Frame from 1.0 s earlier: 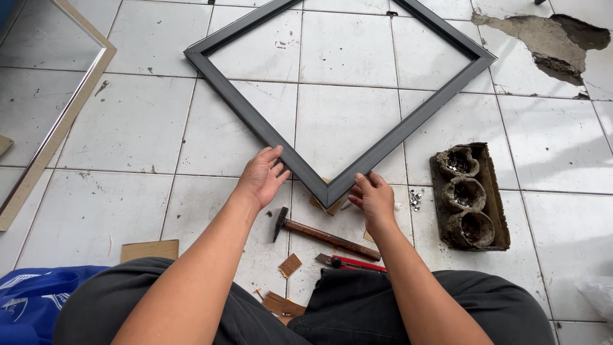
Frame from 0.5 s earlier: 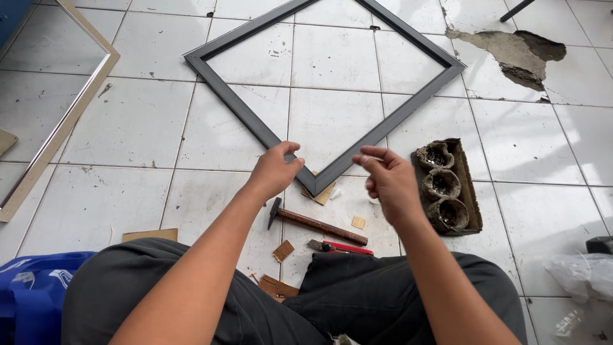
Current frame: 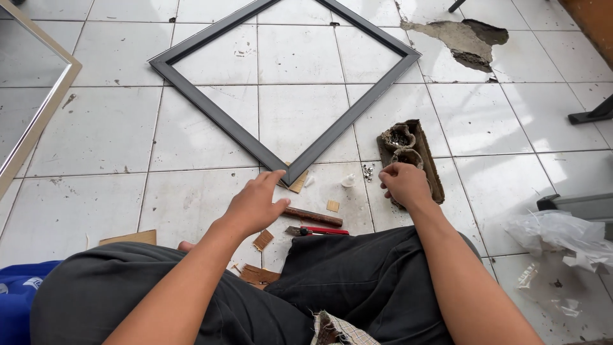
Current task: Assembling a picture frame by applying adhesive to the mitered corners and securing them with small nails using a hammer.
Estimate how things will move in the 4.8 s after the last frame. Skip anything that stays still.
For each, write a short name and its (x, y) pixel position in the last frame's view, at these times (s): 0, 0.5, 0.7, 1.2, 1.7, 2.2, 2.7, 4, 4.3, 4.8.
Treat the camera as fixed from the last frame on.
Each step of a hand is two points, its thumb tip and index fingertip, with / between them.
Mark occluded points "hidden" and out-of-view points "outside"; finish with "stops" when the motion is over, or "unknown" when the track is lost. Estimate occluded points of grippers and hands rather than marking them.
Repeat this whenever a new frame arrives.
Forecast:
small metal nail: hidden hidden hidden (377, 177) (363, 152) (309, 186) (311, 190) (284, 166) stops
left hand: (284, 201)/(281, 173) (280, 220)/(279, 189) (288, 222)/(287, 193) (295, 226)/(297, 194) (294, 211)/(292, 194) (290, 220)/(288, 204) (291, 216)/(288, 199) (292, 221)/(286, 207) stops
right hand: (385, 178)/(384, 177) (372, 186)/(371, 176) (372, 185)/(371, 181) (381, 178)/(381, 182) (366, 155)/(366, 154) (313, 189)/(313, 189) (320, 198)/(314, 191) (287, 168)/(286, 163) stops

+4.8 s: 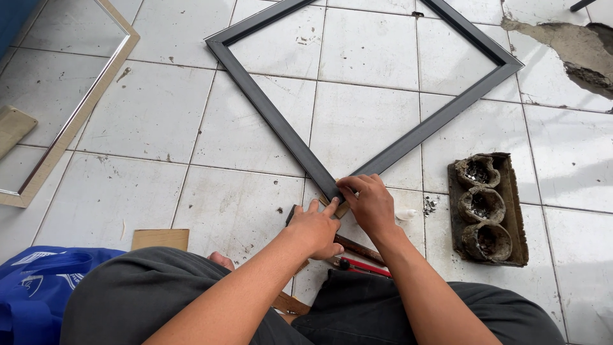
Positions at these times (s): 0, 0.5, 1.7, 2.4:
hammer with wooden handle: (346, 242) (346, 242) (320, 233) (371, 214)
left hand: (339, 248)/(333, 226) (340, 248)/(334, 226) (319, 194)/(316, 186) (347, 230)/(339, 205)
right hand: (346, 189)/(340, 182) (345, 193)/(340, 188) (328, 249)/(338, 241) (377, 234)/(378, 240)

